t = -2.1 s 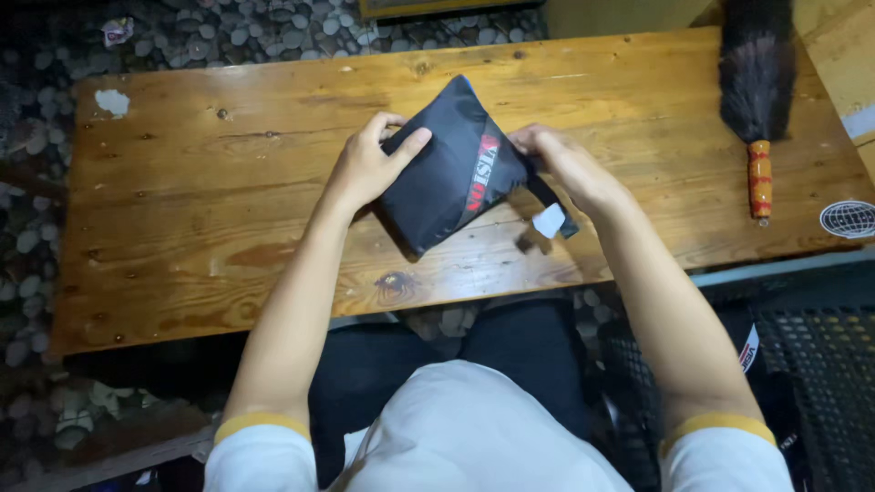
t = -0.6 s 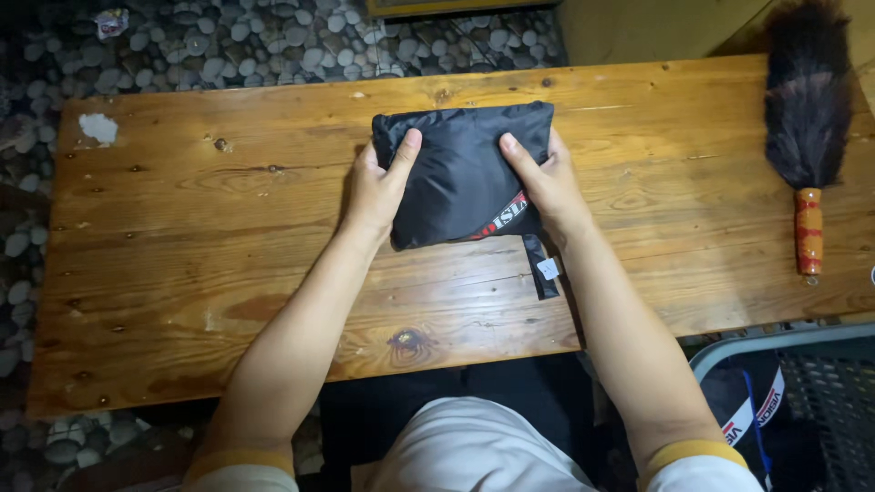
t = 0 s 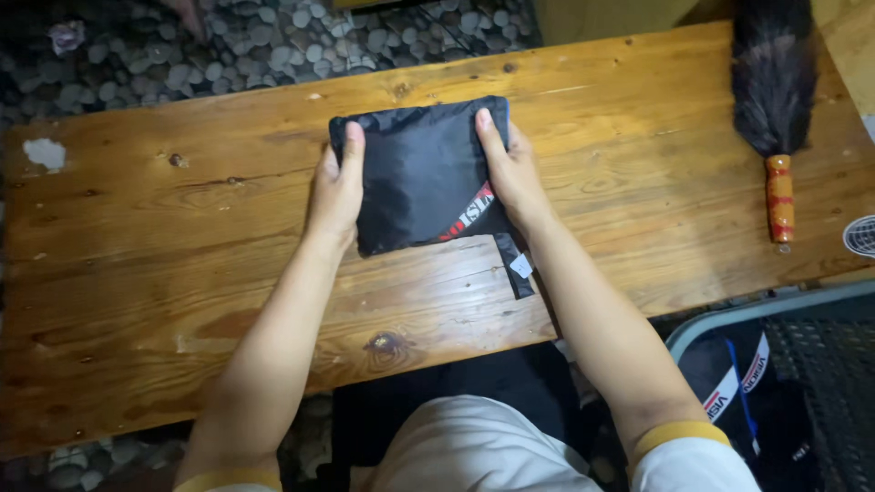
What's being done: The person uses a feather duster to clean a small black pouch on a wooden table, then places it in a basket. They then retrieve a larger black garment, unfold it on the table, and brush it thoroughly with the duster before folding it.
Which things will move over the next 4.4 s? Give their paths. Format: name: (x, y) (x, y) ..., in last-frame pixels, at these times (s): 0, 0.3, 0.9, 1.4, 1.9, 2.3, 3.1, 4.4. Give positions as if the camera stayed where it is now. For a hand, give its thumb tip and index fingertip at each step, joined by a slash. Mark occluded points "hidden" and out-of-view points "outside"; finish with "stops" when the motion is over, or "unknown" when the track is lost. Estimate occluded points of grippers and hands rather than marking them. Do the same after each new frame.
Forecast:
small black pouch with VISION logo: (424, 175) (423, 176) (424, 174) (422, 173) (428, 173) (423, 169) (463, 176) (459, 187)
feather duster with orange handle: (774, 102) (774, 102) (693, 105) (529, 190) (572, 190) (569, 204) (601, 180) (713, 110)
left hand: (350, 121)/(363, 129) (345, 125)/(355, 123) (337, 126)/(358, 124) (305, 127)/(339, 122) (303, 129)/(343, 125) (302, 132)/(339, 122) (426, 241)/(445, 231) (423, 203)/(386, 149)
right hand: (475, 110)/(468, 130) (556, 92)/(560, 101) (707, 169)/(723, 155) (551, 326)/(548, 264) (587, 294)/(593, 246) (582, 312)/(589, 284) (637, 280)/(633, 249) (644, 149)/(669, 136)

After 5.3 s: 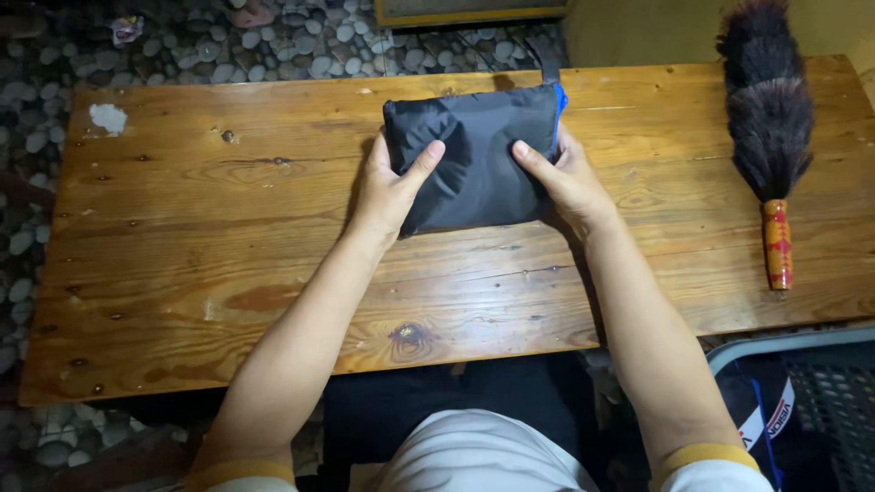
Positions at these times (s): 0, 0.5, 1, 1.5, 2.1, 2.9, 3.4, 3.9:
small black pouch with VISION logo: (474, 159) (466, 169) (455, 181) (465, 177) (458, 176) (464, 171) (454, 167) (521, 200)
feather duster with orange handle: (770, 134) (770, 134) (770, 134) (780, 133) (547, 195) (584, 174) (558, 187) hidden
left hand: (445, 144)/(413, 119) (412, 122)/(407, 122) (390, 120)/(398, 130) (421, 145)/(418, 133) (409, 138)/(413, 124) (406, 136)/(411, 130) (427, 155)/(411, 117) (470, 233)/(476, 169)
right hand: (506, 141)/(515, 128) (501, 148)/(511, 139) (600, 99)/(586, 107) (764, 220)/(811, 202) (621, 312)/(623, 259) (625, 320)/(630, 267) (643, 318)/(645, 265) unknown

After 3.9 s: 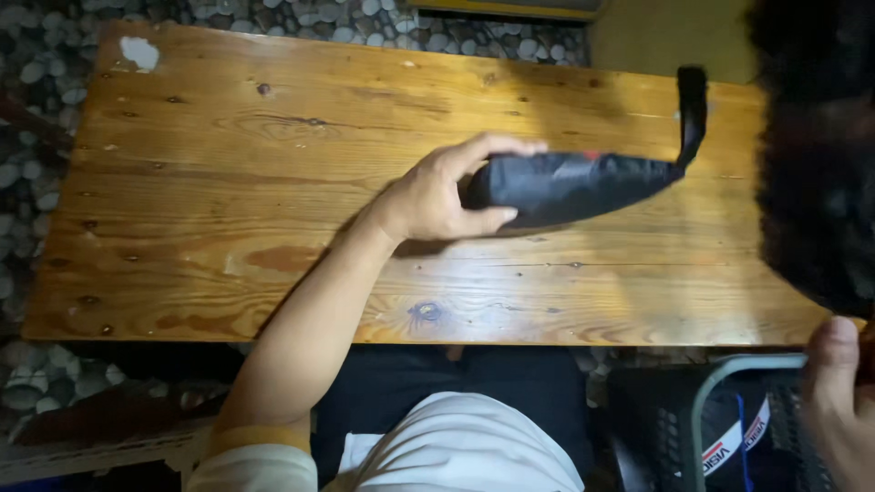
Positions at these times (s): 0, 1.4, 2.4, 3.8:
small black pouch with VISION logo: (571, 189) (569, 205) (487, 141) (487, 150)
left hand: (513, 216)/(532, 152) (531, 227)/(504, 181) (431, 84)/(431, 85) (434, 87)/(436, 100)

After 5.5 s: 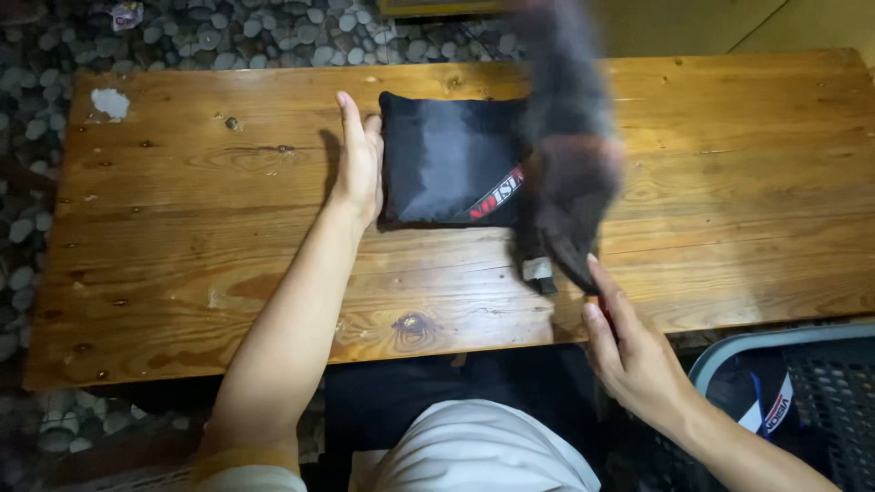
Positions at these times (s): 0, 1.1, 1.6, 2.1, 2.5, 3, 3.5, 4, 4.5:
small black pouch with VISION logo: (454, 161) (471, 153) (480, 170) (527, 203) (532, 187) (540, 182) (495, 164) (504, 170) (728, 293)
feather duster with orange handle: (569, 171) (627, 158) (585, 187) (674, 169) (798, 114) (838, 127) stops
left hand: (339, 99)/(409, 100) (443, 146)/(422, 107) (467, 204)/(458, 130) (489, 228)/(494, 198) (470, 214)/(490, 168) (473, 214)/(497, 165) (439, 124)/(430, 133) (452, 140)/(444, 137) (672, 257)/(645, 260)
right hand: (584, 324)/(582, 270) (668, 302)/(670, 265) (767, 299)/(758, 254) (779, 260)/(776, 233) (826, 193)/(852, 191) (693, 201)/(722, 122) (564, 140)/(564, 146) (564, 143)/(551, 142) (807, 302)/(776, 269)

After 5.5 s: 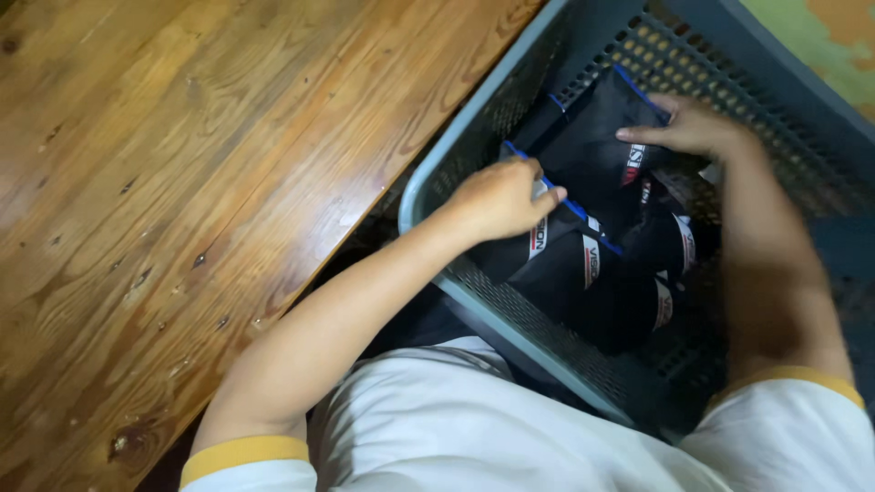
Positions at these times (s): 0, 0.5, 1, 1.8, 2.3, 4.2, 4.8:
small black pouch with VISION logo: (602, 144) (575, 135) (560, 152) hidden hidden hidden hidden
left hand: (564, 193)/(533, 191) (556, 212)/(529, 208) (552, 222)/(538, 204) outside outside outside outside
right hand: (625, 134)/(636, 99) (613, 121)/(639, 98) (583, 125)/(620, 113) (114, 206)/(106, 165) outside (81, 89)/(127, 107) outside

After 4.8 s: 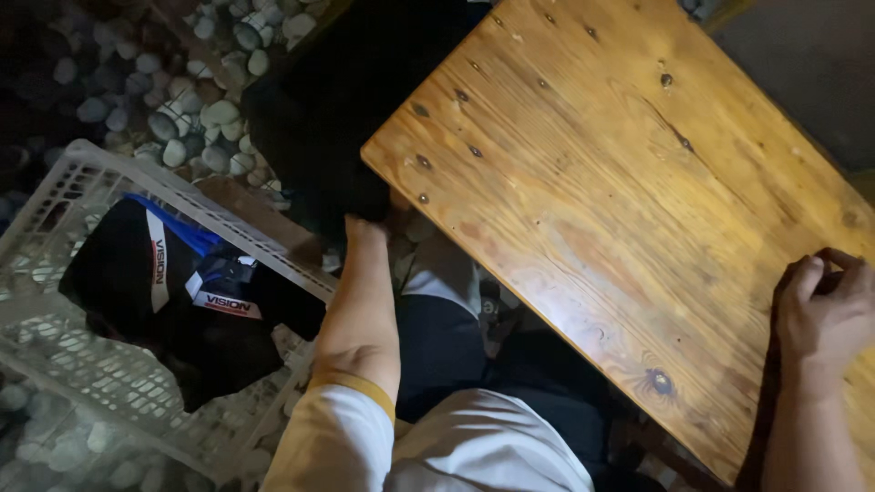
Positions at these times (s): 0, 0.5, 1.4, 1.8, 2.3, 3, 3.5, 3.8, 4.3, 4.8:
long folded black garment: (335, 102) (334, 109) (256, 75) (80, 170) (389, 131) (777, 278) (800, 295) (777, 277) (760, 269) (750, 260)
left hand: (363, 165)/(372, 164) (333, 194)/(349, 177) (213, 123)/(214, 103) (52, 347)/outside (87, 322)/(19, 310) (631, 182)/(620, 210) (809, 282)/(827, 226) (780, 213)/(754, 143) (730, 151)/(696, 80) (720, 144)/(691, 80)
right hand: (821, 261)/(826, 255) (818, 259)/(824, 257) (356, 158)/(307, 174) (268, 166)/(241, 155) outside outside outside outside outside outside

